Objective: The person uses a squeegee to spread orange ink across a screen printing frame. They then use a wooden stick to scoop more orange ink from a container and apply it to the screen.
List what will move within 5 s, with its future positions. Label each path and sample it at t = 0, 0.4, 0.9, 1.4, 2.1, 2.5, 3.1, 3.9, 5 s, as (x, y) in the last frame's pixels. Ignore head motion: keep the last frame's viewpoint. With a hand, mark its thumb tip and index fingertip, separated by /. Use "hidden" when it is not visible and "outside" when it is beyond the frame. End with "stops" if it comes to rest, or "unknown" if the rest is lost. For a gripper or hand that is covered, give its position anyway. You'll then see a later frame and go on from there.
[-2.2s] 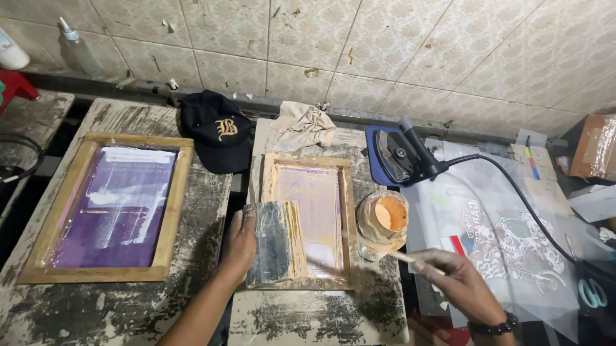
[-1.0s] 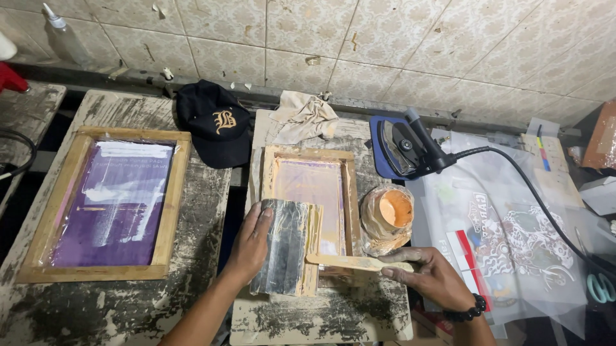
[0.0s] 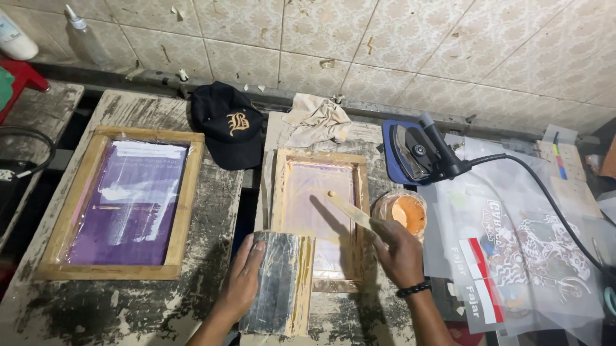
ink-stained metal squeegee: (278, 283) (271, 285) (273, 282) (275, 282) (274, 280) (283, 277) (288, 271) (320, 278) (327, 271)
cream ink spatula stick: (358, 215) (324, 209) (327, 212) (335, 213) (358, 242) (426, 245) (413, 234) stops
left hand: (257, 254)/(255, 235) (249, 248)/(242, 236) (253, 247)/(246, 236) (256, 245)/(248, 234) (255, 244)/(248, 234) (259, 244)/(253, 235) (258, 244)/(248, 241) (305, 274)/(284, 273) (303, 286)/(313, 298)
right hand: (371, 233)/(371, 222) (343, 244)/(339, 221) (342, 251)/(337, 226) (349, 251)/(345, 228) (373, 264)/(365, 257) (452, 279)/(447, 259) (440, 241)/(464, 224) (349, 295)/(344, 292) (395, 271)/(428, 251)

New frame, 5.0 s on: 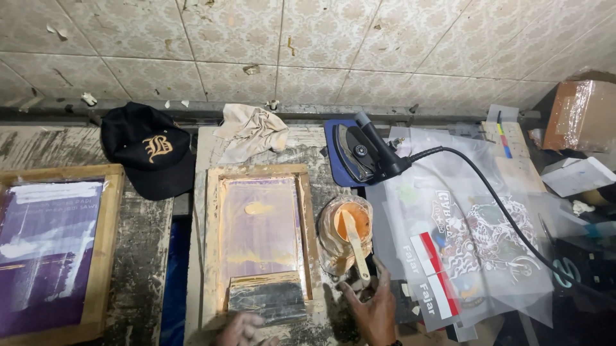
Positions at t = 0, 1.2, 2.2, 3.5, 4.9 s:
cream ink spatula stick: (356, 244) (408, 243) (421, 263) (432, 263) (445, 258)
orange ink container with plastic wrap: (346, 229) (363, 232) (382, 247) (389, 239) (386, 243)
left hand: (248, 313)/(262, 323) (370, 252)/(357, 213) (392, 280)/(372, 226) (401, 263)/(374, 221) (403, 266)/(367, 221)
right hand: (341, 284)/(375, 256) (415, 257)/(405, 238) (425, 262)/(411, 269) (440, 264)/(430, 258) (454, 259)/(444, 254)

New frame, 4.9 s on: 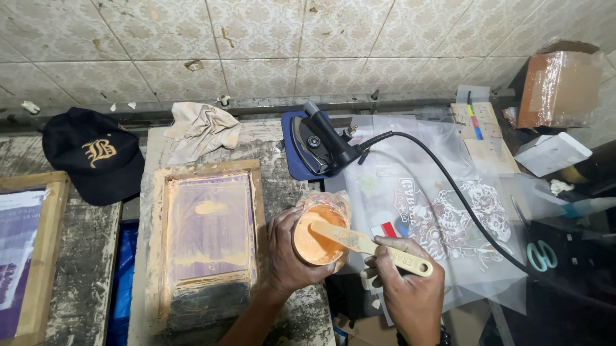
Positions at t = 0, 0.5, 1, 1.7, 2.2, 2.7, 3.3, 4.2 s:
cream ink spatula stick: (371, 247) (355, 248) (350, 242) (352, 249) (357, 249) (369, 247) (357, 247) (368, 243)
left hand: (341, 259)/(298, 214) (339, 260)/(302, 211) (337, 256)/(300, 206) (340, 260)/(304, 206) stops
right hand: (381, 248)/(373, 243) (363, 249)/(356, 241) (350, 248)/(348, 239) (361, 249)/(355, 244) (370, 250)/(361, 244) (380, 249)/(374, 244) (368, 254)/(359, 241) (387, 247)/(375, 235)

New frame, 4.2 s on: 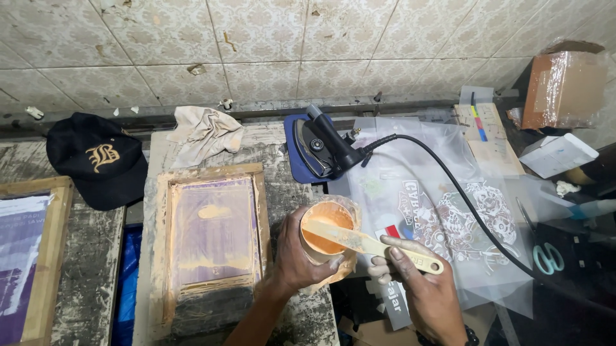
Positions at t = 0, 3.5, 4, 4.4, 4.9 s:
cream ink spatula stick: (373, 247) (250, 252) (322, 278) (271, 297) (269, 301)
orange ink container with plastic wrap: (327, 231) hidden (175, 288) (206, 286) (222, 277)
right hand: (393, 251)/(380, 239) (273, 263)/(264, 262) (351, 302)/(351, 278) (291, 322)/(283, 290) (278, 318)/(274, 298)

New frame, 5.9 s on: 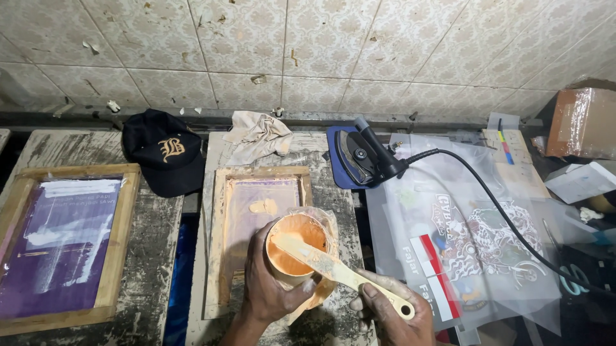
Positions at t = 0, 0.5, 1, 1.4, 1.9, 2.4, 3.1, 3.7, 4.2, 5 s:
cream ink spatula stick: (345, 275) (342, 275) (347, 278) (356, 279) (369, 279) (404, 240) (291, 225) (291, 229) (315, 261) (453, 290)
orange ink container with plastic wrap: (298, 250) (299, 245) (305, 248) (310, 254) (314, 260) (277, 276) (230, 277) (227, 270) (238, 267) (334, 263)
left hand: (313, 277)/(276, 224) (310, 274)/(276, 220) (313, 278)/(284, 222) (322, 284)/(292, 225) (326, 288)/(299, 229) (292, 304)/(261, 245) (244, 295)/(216, 245) (240, 286)/(215, 232) (256, 293)/(221, 237) (346, 294)/(318, 233)
right hand: (366, 285)/(358, 272) (367, 290)/(359, 275) (374, 297)/(365, 279) (384, 297)/(374, 279) (406, 291)/(392, 279) (441, 259)/(420, 247) (309, 256)/(300, 238) (310, 274)/(296, 261) (338, 277)/(333, 259) (507, 304)/(478, 289)

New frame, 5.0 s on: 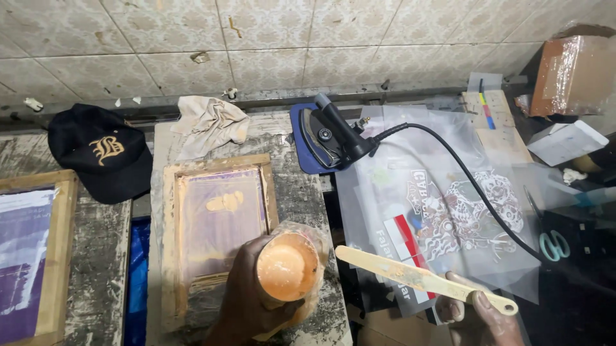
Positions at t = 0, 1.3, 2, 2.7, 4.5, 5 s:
cream ink spatula stick: (424, 280) (376, 303) (324, 340) outside (330, 330) (329, 338)
orange ink container with plastic wrap: (289, 269) (322, 285) (314, 294) (324, 312) (317, 287) (316, 297)
left hand: (303, 302)/(270, 237) (333, 314)/(302, 256) (321, 338)/(295, 263) outside/(309, 277) (322, 327)/(300, 258) (319, 336)/(300, 262)
right hand: (479, 293)/(450, 276) (390, 322)/(374, 302) outside/(311, 329) outside (382, 341)/outside (403, 339)/outside

